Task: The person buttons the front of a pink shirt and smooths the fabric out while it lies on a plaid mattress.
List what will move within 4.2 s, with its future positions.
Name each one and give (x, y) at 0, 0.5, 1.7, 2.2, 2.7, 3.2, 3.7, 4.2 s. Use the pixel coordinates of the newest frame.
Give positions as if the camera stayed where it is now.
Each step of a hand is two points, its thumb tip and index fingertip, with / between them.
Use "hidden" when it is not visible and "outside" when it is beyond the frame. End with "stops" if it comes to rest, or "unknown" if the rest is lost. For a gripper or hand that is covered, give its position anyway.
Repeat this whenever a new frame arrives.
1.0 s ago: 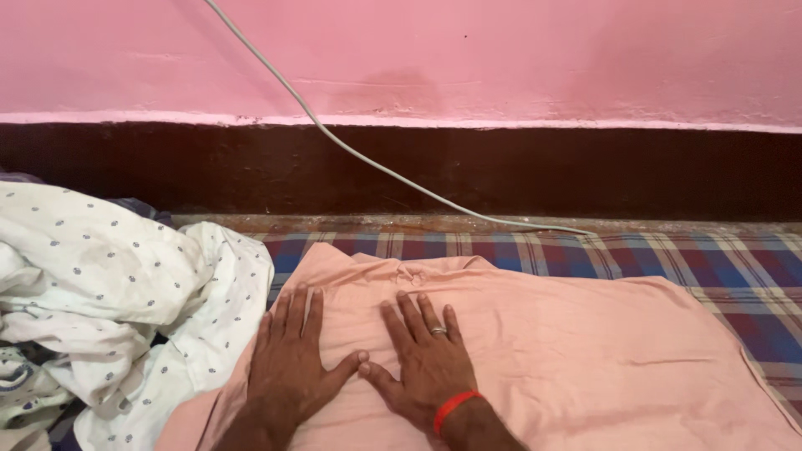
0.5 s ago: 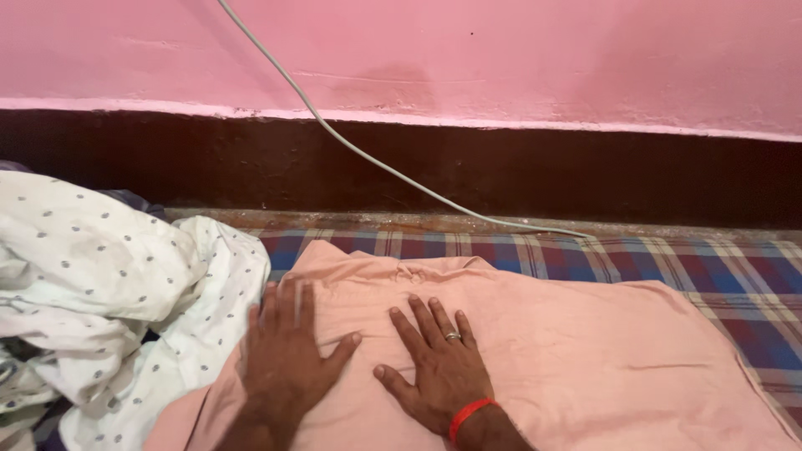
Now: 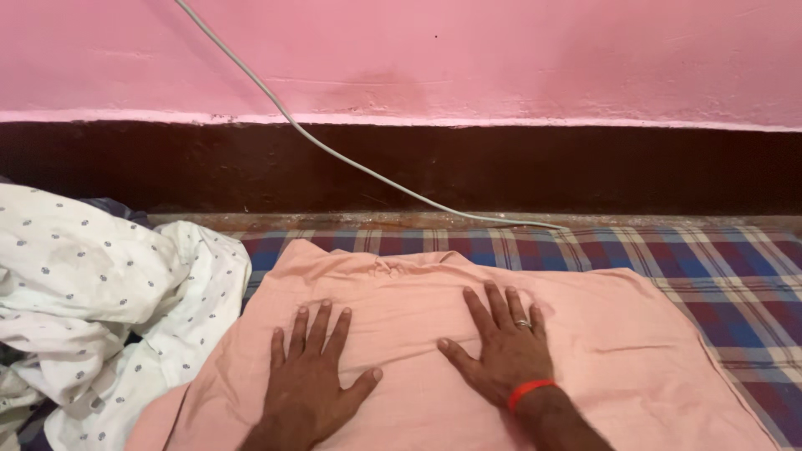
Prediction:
pink shirt: (461, 366) (462, 376) (467, 424) outside outside outside outside outside
left hand: (376, 374)/(346, 306) (357, 398)/(336, 330) outside/(246, 406) outside outside outside outside outside
right hand: (441, 343)/(469, 289) (361, 395)/(380, 338) outside outside outside outside outside outside

